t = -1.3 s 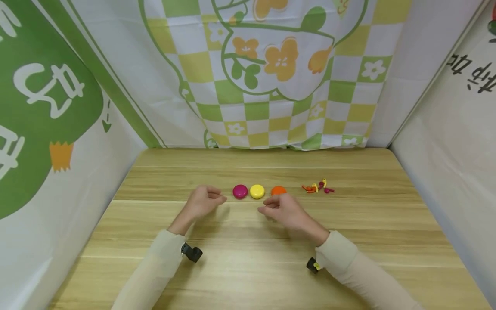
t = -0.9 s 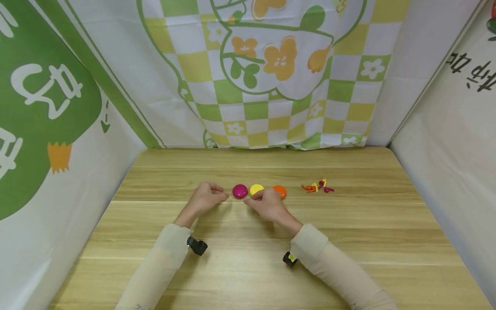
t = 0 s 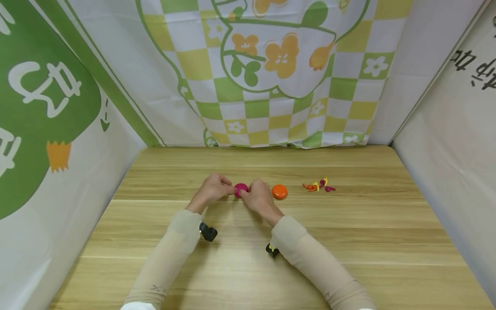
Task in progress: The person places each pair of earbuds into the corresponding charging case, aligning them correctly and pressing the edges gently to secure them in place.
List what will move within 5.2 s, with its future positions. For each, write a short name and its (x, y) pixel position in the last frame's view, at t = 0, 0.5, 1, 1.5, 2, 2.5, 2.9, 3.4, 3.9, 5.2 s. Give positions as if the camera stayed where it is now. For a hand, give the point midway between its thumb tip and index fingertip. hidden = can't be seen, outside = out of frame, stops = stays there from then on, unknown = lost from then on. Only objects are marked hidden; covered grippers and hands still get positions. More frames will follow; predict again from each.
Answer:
magenta earbud charging case: (241, 189) (240, 187) (241, 184) (246, 184) (252, 188) (254, 196) (261, 200) (264, 199) (266, 199) (269, 201)
left hand: (227, 187) (229, 185) (231, 182) (239, 184) (246, 190) (248, 196) (254, 199) (257, 200) (259, 201) (260, 204)
right hand: (237, 195) (236, 193) (238, 185) (243, 185) (249, 190) (255, 194) (256, 196) (259, 195) (261, 195) (270, 190)

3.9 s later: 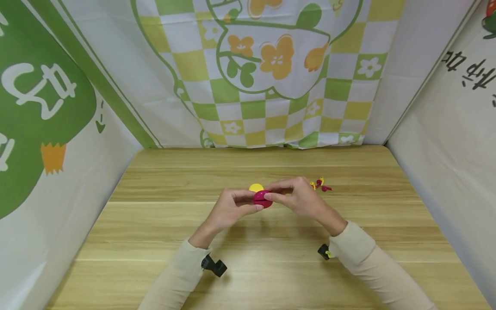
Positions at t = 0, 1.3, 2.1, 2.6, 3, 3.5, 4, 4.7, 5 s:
right hand: (258, 195) (267, 190) (306, 174) (309, 178) (310, 180) (311, 183) (312, 183) (309, 177) (307, 173)

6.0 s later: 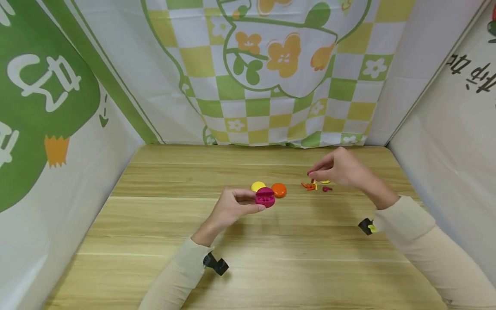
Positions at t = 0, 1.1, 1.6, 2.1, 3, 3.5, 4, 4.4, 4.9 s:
magenta earbud: (311, 176) (275, 187) (263, 193) (261, 196) stops
right hand: (302, 176) (269, 188) (257, 194) (254, 195) (253, 196) stops

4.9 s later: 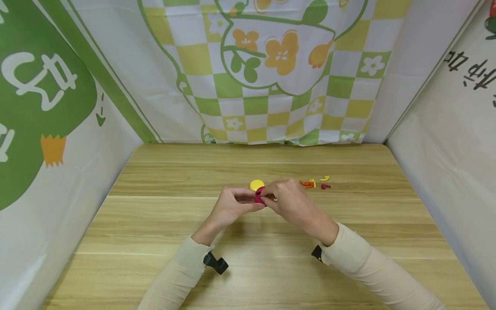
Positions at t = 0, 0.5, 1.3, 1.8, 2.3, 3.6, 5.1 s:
magenta earbud: (325, 187) (325, 187) (325, 187) (325, 187) (325, 187) hidden (320, 178)
right hand: (253, 198) (269, 187) (310, 176) (313, 180) (315, 181) (314, 186) (313, 177)

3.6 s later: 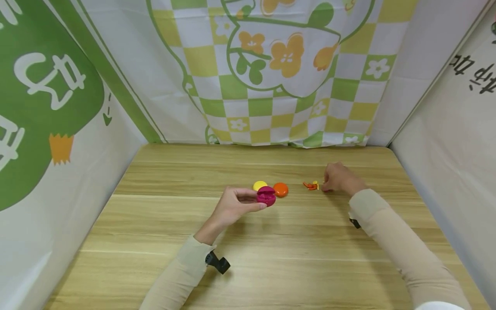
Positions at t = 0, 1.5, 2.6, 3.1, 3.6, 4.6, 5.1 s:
magenta earbud: hidden (324, 180) (291, 192) (277, 196) (272, 195) (268, 193) (266, 193)
right hand: (317, 188) (317, 179) (285, 191) (270, 196) (267, 196) (262, 192) (261, 190)

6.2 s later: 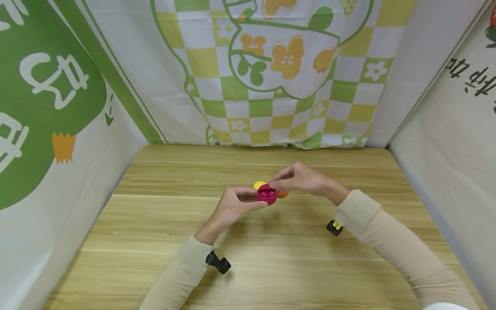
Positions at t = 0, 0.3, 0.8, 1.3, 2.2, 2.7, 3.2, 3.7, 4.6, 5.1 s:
magenta earbud charging case: (267, 195) (267, 195) (267, 195) (267, 196) (267, 197) (261, 192) (245, 189) (234, 193) (230, 197) (228, 196)
left hand: (258, 198) (258, 198) (258, 198) (258, 197) (259, 197) (253, 193) (237, 190) (227, 195) (220, 197) (219, 195)
right hand: (262, 186) (262, 186) (262, 187) (262, 188) (264, 191) (261, 190) (244, 187) (233, 192) (228, 195) (227, 194)

